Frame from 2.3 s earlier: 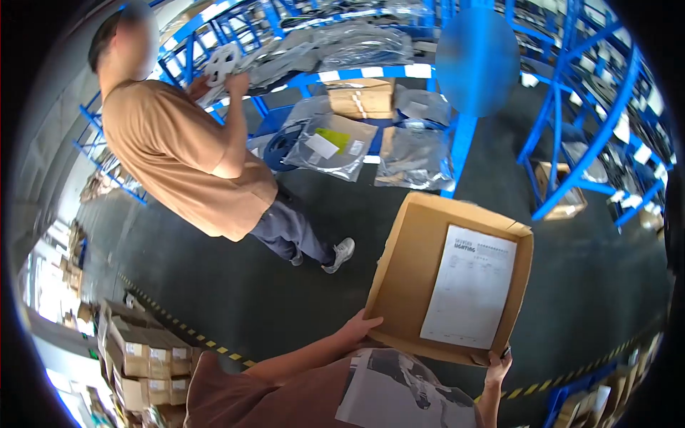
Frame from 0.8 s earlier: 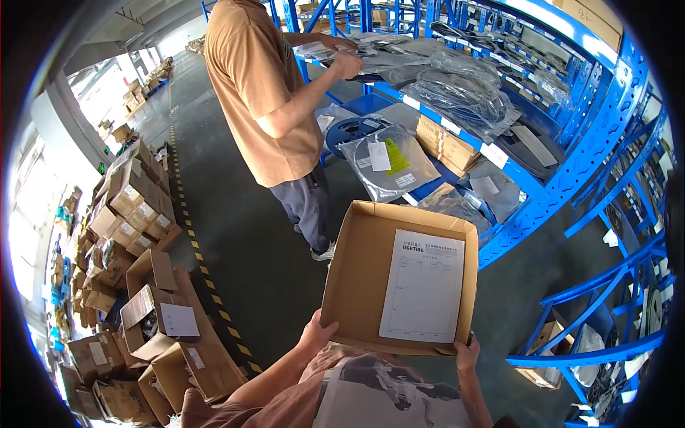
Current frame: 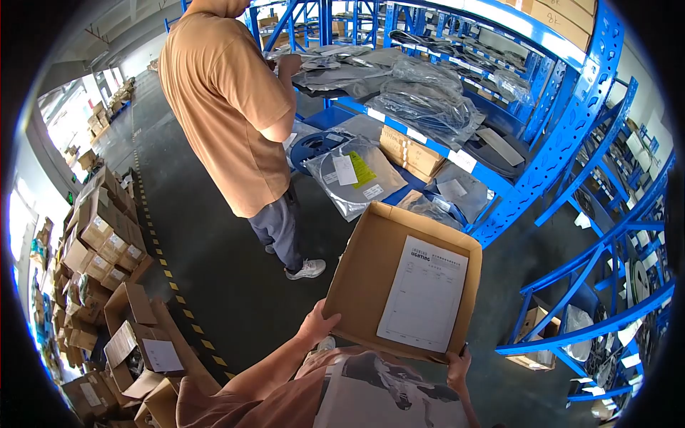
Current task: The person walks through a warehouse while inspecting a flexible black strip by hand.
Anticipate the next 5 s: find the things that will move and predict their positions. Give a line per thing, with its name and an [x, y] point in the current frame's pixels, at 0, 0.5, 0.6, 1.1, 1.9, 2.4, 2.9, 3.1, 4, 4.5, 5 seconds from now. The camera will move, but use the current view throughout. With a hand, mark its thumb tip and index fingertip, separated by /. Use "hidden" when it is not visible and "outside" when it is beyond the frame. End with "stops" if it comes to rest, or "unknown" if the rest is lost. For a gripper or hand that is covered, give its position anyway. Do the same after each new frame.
shallow cardboard tray with printed form: [405, 281] [398, 275] [398, 275] [401, 277] [408, 278] [413, 272] stops
right hand: [449, 353]/[453, 340] [447, 345]/[450, 332] [448, 345]/[450, 332] [448, 348]/[451, 336] [453, 345]/[460, 330] [456, 343]/[464, 328] [457, 344]/[465, 329] [458, 345]/[466, 329] [456, 349]/[464, 335] stops

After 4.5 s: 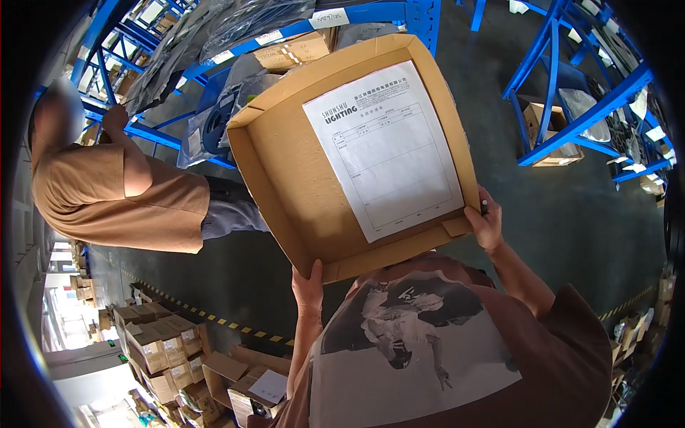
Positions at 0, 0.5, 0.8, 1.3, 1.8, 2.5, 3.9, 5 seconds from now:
shallow cardboard tray with printed form: [353, 154] [352, 153] [351, 153] [352, 152] [351, 153] [351, 152] [353, 154] [341, 141]
left hand: [317, 261]/[305, 251] [318, 262]/[307, 254] [318, 262]/[306, 253] [317, 260]/[305, 251] [316, 261]/[305, 251] [315, 260]/[304, 251] [312, 258]/[293, 245] [301, 261]/[281, 250]

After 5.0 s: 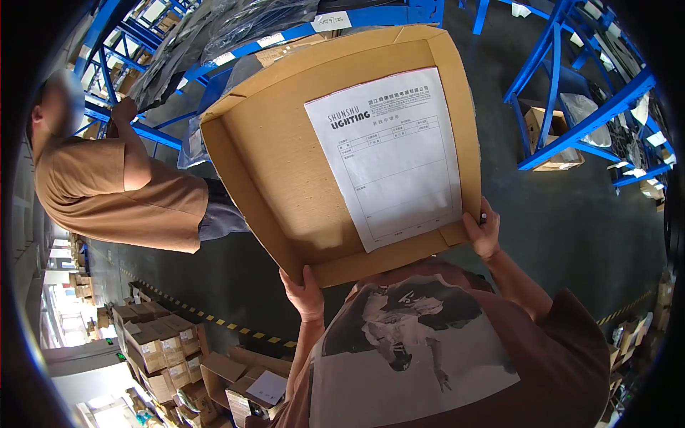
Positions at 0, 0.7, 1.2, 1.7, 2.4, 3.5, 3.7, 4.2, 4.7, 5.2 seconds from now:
shallow cardboard tray with printed form: [348, 150] [382, 204] [385, 214] [366, 172] [352, 140] [383, 220] [377, 201] [354, 137] [361, 145] [386, 222]
black pen: [483, 218] [468, 207] [464, 205] [473, 202] [486, 208] [463, 212] [467, 208] [488, 205] [488, 207] [466, 213]
left hand: [306, 268]/[286, 257] [326, 266]/[313, 257] [328, 265]/[319, 260] [320, 263]/[300, 246] [309, 266]/[283, 252] [325, 269]/[313, 264] [322, 268]/[307, 256] [305, 264]/[277, 247] [308, 266]/[283, 247] [324, 269]/[313, 261]
right hand: [467, 214]/[469, 193] [465, 219]/[465, 211] [463, 217]/[461, 212] [465, 208]/[465, 190] [471, 201]/[474, 182] [454, 223]/[457, 219] [456, 217]/[460, 206] [470, 196]/[474, 180] [471, 202]/[474, 186] [456, 222]/[460, 225]

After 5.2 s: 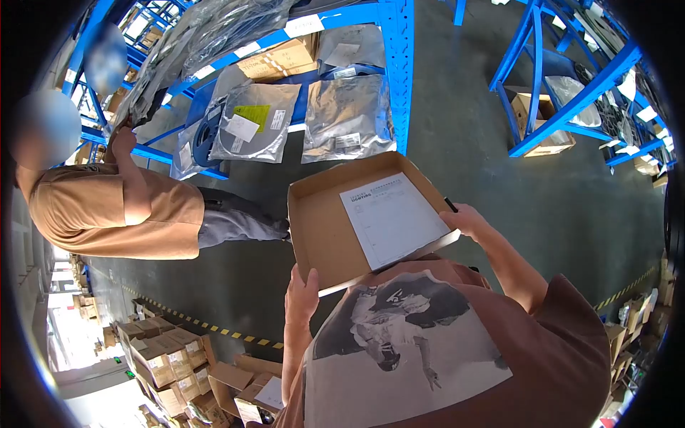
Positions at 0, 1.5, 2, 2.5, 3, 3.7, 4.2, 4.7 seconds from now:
shallow cardboard tray with printed form: [369, 219] [349, 205] stops
left hand: [311, 270]/[302, 263] [307, 270]/[287, 260] stops

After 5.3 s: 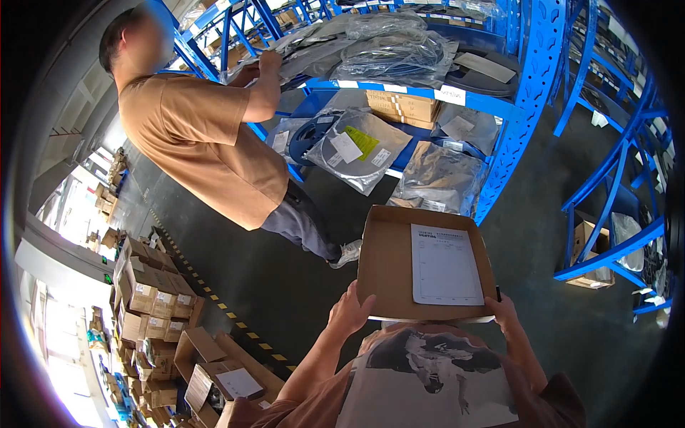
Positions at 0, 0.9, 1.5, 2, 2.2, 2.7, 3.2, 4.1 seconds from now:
shallow cardboard tray with printed form: [426, 264] [426, 264] [426, 263] [425, 263] [424, 260] [422, 247] [420, 239] [424, 247]
flexible black strip: hidden hidden hidden hidden hidden [401, 251] [410, 233] [409, 247]
black pen: [499, 294] [498, 292] [499, 292] [498, 294] [500, 293] [506, 288] [505, 291] [514, 311]
left hand: [373, 298]/[354, 281] [373, 297]/[354, 280] [373, 297]/[354, 280] [372, 298]/[353, 281] [370, 296]/[350, 278] [361, 290]/[346, 272] [349, 279]/[334, 261] [404, 239]/[401, 239]
right hand: [486, 299]/[487, 296] [486, 300]/[487, 296] [487, 299]/[488, 296] [486, 300]/[486, 296] [488, 298]/[486, 295] [493, 290]/[491, 283] [493, 290]/[494, 280] [502, 307]/[504, 292]

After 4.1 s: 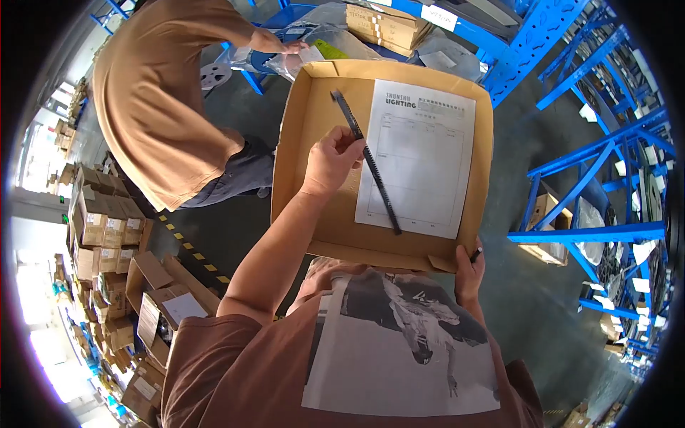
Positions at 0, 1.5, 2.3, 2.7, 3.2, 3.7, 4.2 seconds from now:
shallow cardboard tray with printed form: [383, 163] [266, 308] [241, 329] [244, 327] stops
flexible black strip: [367, 156] [191, 347] [183, 367] [194, 371] [202, 377] [209, 372] [209, 369]
black pen: [475, 256] [380, 359] [351, 375] [353, 376] stops
left hand: [362, 145]/[358, 146] [177, 353]/[174, 350] [174, 373]/[172, 370] [185, 373]/[181, 367] [205, 373]/[201, 373] [212, 369]/[209, 370] [206, 369]/[204, 365]
right hand: [463, 248]/[467, 232] [363, 355]/[361, 340] [335, 371]/[333, 356] stops

